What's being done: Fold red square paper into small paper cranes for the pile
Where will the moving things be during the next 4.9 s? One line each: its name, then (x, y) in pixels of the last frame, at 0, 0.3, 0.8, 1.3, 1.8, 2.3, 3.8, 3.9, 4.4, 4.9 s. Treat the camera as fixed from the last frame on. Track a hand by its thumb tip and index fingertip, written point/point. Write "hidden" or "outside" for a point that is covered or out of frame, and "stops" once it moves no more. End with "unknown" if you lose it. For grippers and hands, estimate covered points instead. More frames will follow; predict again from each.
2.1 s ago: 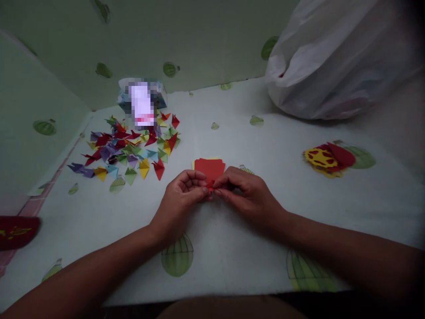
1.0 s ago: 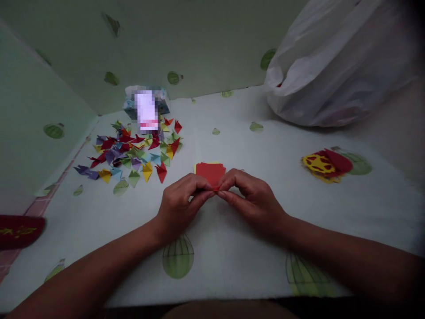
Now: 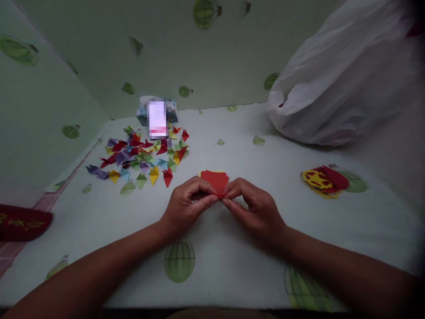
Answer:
partly folded red origami paper: (220, 197) (220, 198) (219, 200) (219, 201) (220, 204) (219, 205) (222, 204) (220, 206) (221, 201) (217, 201)
left hand: (217, 196)/(215, 198) (217, 197)/(215, 200) (216, 196)/(215, 200) (220, 196)/(217, 199) (220, 198)/(219, 202) (220, 200)/(219, 203) (223, 208)/(217, 212) (223, 210)/(217, 212) (225, 206)/(217, 211) (227, 206)/(218, 213)
right hand: (226, 200)/(229, 206) (225, 200)/(230, 206) (220, 201)/(228, 208) (220, 199)/(229, 210) (221, 194)/(228, 207) (221, 196)/(228, 207) (223, 192)/(229, 208) (220, 196)/(228, 212) (223, 191)/(231, 210) (221, 197)/(231, 211)

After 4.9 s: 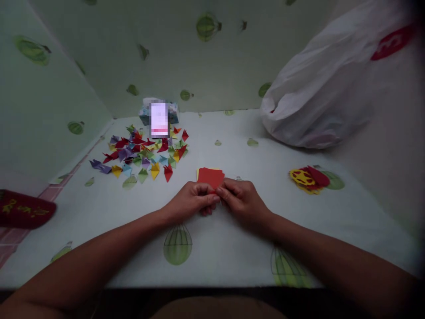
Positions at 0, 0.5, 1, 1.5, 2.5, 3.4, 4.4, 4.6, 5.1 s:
partly folded red origami paper: (214, 192) (216, 190) (213, 188) (212, 185) (215, 185) (213, 192) (198, 185) (193, 190) (194, 185)
left hand: (222, 196)/(214, 203) (219, 188)/(211, 199) (218, 190)/(212, 199) (213, 191)/(207, 197) (218, 188)/(208, 195) (215, 185)/(209, 191) (201, 185)/(197, 191) (199, 189)/(196, 191) (198, 178)/(192, 185)
right hand: (218, 188)/(226, 201) (218, 183)/(226, 200) (217, 185)/(224, 198) (214, 186)/(218, 197) (214, 185)/(219, 194) (213, 185)/(216, 197) (193, 172)/(205, 190) (187, 179)/(203, 193) (192, 182)/(198, 195)

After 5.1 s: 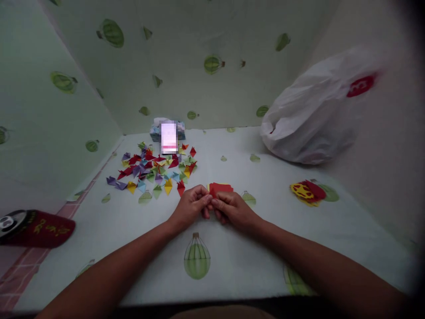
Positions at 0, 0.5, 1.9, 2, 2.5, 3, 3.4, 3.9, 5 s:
left hand: (216, 196)/(209, 201) (215, 195)/(213, 200) (215, 199)/(214, 199) (215, 199)/(215, 198) (211, 196)/(215, 196) (212, 198)/(214, 200) (210, 198)/(215, 199) (209, 198)/(217, 199) (207, 196)/(211, 195)
right hand: (210, 199)/(215, 211) (216, 192)/(214, 209) (219, 197)/(219, 205) (217, 197)/(218, 202) (220, 190)/(220, 198) (215, 198)/(219, 202) (217, 196)/(220, 201) (219, 195)/(222, 200) (225, 198)/(226, 198)

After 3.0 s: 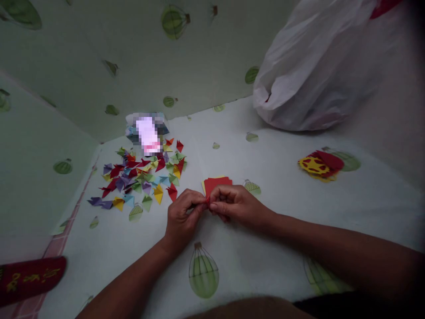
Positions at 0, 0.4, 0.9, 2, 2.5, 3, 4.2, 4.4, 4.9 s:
partly folded red origami paper: (208, 202) (209, 203) (211, 201) (212, 200) (212, 200) (209, 200) (212, 211) stops
left hand: (206, 203)/(208, 205) (203, 203)/(210, 204) (203, 204)/(211, 204) (199, 202)/(203, 201) (203, 203)/(205, 203) (203, 198)/(200, 198) (210, 202)/(207, 201) (212, 203)/(208, 202) (212, 203)/(211, 206)
right hand: (208, 206)/(214, 209) (209, 204)/(215, 207) (211, 201)/(217, 205) (222, 201)/(223, 200) (216, 203)/(225, 205) (213, 193)/(222, 197) (209, 208)/(215, 204) (208, 208)/(215, 205) (210, 203)/(216, 206)

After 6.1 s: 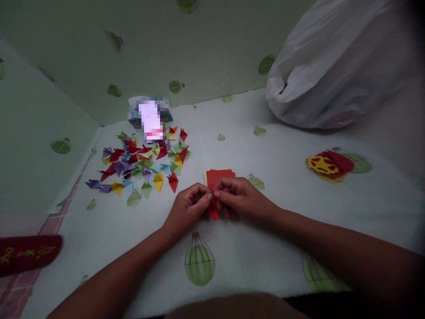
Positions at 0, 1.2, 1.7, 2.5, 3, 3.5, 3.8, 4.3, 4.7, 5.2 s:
partly folded red origami paper: (212, 206) (211, 201) (213, 196) (211, 191) (210, 197) (212, 199) (212, 199) (214, 200) stops
left hand: (215, 194)/(212, 201) (206, 191)/(204, 195) (204, 194)/(203, 198) (213, 195)/(205, 190) (209, 191)/(210, 193) (214, 194)/(210, 193) (213, 194)/(210, 192) (216, 196)/(212, 194) (213, 192)/(213, 195) (215, 195)/(213, 197)

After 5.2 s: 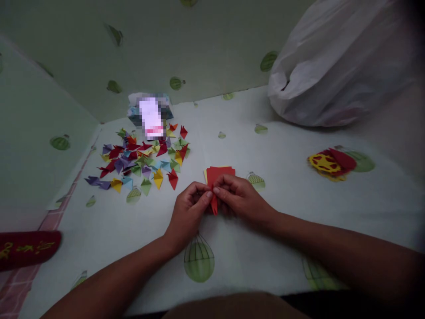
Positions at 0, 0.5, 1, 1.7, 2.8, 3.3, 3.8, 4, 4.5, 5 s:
partly folded red origami paper: (214, 200) (213, 201) (212, 202) (213, 203) (211, 202) (212, 204) (213, 204) (213, 205) (211, 196) (210, 191)
left hand: (214, 192)/(213, 194) (215, 192)/(212, 199) (214, 193)/(211, 200) (214, 193)/(212, 201) (211, 190)/(212, 202) (214, 192)/(212, 202) (215, 195)/(211, 202) (217, 196)/(213, 201) (217, 198)/(211, 195) (213, 194)/(206, 186)

